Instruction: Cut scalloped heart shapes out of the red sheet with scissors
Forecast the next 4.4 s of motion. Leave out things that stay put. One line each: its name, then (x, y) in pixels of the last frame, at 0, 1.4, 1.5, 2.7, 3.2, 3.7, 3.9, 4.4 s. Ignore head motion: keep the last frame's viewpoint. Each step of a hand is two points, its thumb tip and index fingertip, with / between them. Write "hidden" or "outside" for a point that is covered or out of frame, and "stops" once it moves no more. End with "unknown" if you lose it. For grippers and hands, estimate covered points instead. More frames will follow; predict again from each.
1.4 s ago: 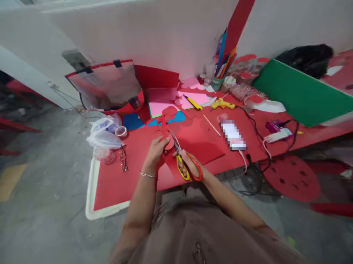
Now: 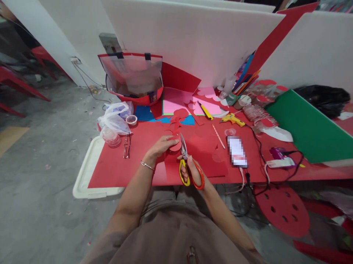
large red sheet with scalloped edge: (196, 159) (196, 162) (196, 162) (192, 163) stops

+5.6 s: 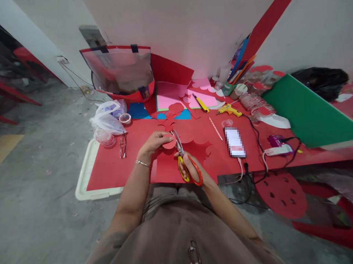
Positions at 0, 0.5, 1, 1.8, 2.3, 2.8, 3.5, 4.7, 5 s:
scissors with yellow and orange handles: (184, 158) (183, 159) (184, 159) (184, 159) (184, 159) (184, 159) (191, 150) (181, 123) (181, 126)
small rounded red paper cutout: (169, 142) (169, 142) (169, 142) (169, 142) (169, 141) (169, 141) (171, 138) (168, 133) (170, 134)
left hand: (174, 138)/(175, 140) (174, 138)/(175, 139) (174, 138)/(175, 139) (174, 138)/(175, 139) (174, 137)/(173, 139) (174, 138)/(173, 138) (175, 135)/(172, 136) (170, 128)/(168, 127) (170, 127)/(169, 126)
right hand: (183, 154)/(176, 158) (183, 153)/(176, 158) (184, 154)/(177, 158) (183, 154)/(176, 158) (183, 153)/(176, 158) (182, 154)/(177, 159) (185, 151)/(185, 146) (172, 128)/(173, 121) (172, 129)/(173, 122)

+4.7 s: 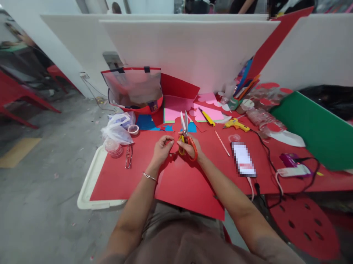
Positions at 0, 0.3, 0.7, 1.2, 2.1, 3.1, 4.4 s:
scissors with yellow and orange handles: (186, 137) (186, 140) (190, 139) (190, 139) (192, 139) (193, 148) (192, 150)
left hand: (176, 141)/(173, 140) (175, 141)/(174, 139) (179, 142)/(175, 138) (181, 143)/(175, 138) (181, 143)/(177, 139) (175, 142)/(173, 146) (176, 144)/(173, 147)
right hand: (177, 141)/(178, 134) (178, 142)/(179, 136) (181, 141)/(183, 135) (181, 141)/(183, 135) (182, 141)/(184, 136) (191, 144)/(188, 153) (190, 150)/(194, 157)

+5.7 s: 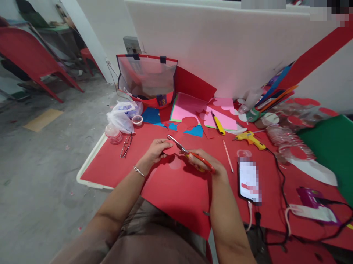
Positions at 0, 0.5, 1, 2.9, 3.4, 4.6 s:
scissors with yellow and orange handles: (191, 155) (189, 154) (190, 155) hidden (189, 155) (190, 141)
small rounded red paper cutout: (171, 148) (170, 148) (171, 148) (170, 148) (170, 148) (179, 149)
left hand: (174, 144)/(172, 148) (174, 144)/(172, 147) (173, 145)/(171, 147) (174, 144)/(172, 147) (174, 144)/(172, 147) (184, 147)/(181, 143)
right hand: (187, 156)/(188, 162) (187, 156)/(182, 158) (186, 156)/(188, 162) unknown

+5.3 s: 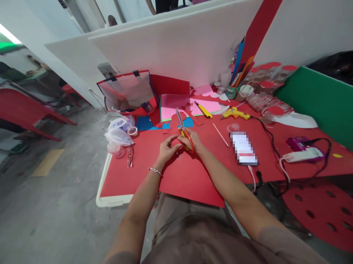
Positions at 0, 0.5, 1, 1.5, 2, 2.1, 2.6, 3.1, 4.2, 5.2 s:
scissors with yellow and orange handles: (184, 133) (186, 131) (187, 130) (186, 130) (186, 130) (185, 132) (183, 134) (186, 131) (185, 131) (179, 143)
small rounded red paper cutout: (178, 143) (177, 141) (177, 140) (177, 140) (176, 137) (175, 137) (172, 137) (175, 141) (173, 140) (165, 139)
left hand: (182, 145)/(178, 137) (178, 139)/(176, 135) (175, 137)/(173, 135) (174, 137)/(172, 135) (174, 136)/(174, 142) (173, 136)/(173, 141) (171, 135)/(172, 138) (175, 138)/(173, 143) (171, 137)/(169, 142) (163, 134)/(162, 137)
right hand: (178, 138)/(178, 131) (179, 136)/(181, 129) (179, 135)/(181, 128) (179, 137)/(180, 129) (178, 136)/(180, 129) (177, 137)/(179, 130) (174, 140)/(176, 133) (178, 135)/(180, 126) (177, 136)/(180, 128) (176, 142)/(173, 146)

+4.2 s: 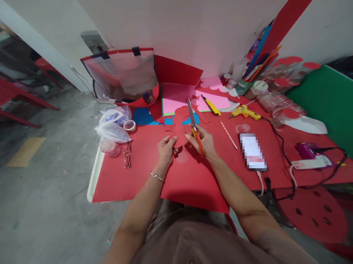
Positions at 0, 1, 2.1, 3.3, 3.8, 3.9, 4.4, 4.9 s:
scissors with yellow and orange handles: (195, 131) (189, 145) (187, 146) (188, 144) (194, 133) (194, 134) (194, 132) (196, 130)
small rounded red paper cutout: (179, 140) (170, 139) (169, 139) (170, 138) (181, 141) stops
left hand: (178, 136)/(175, 142) (168, 133)/(166, 136) (167, 134)/(166, 136) (168, 134)/(168, 136) (187, 142)/(182, 133) (188, 143)/(183, 133) (183, 139)/(179, 135) (185, 140)/(179, 138)
right hand: (186, 137)/(188, 126) (187, 146)/(179, 148) (186, 144)/(178, 148) (184, 143)/(180, 144) (186, 141)/(186, 131) (186, 141)/(185, 131) (186, 140)/(186, 130) (187, 138)/(188, 129)

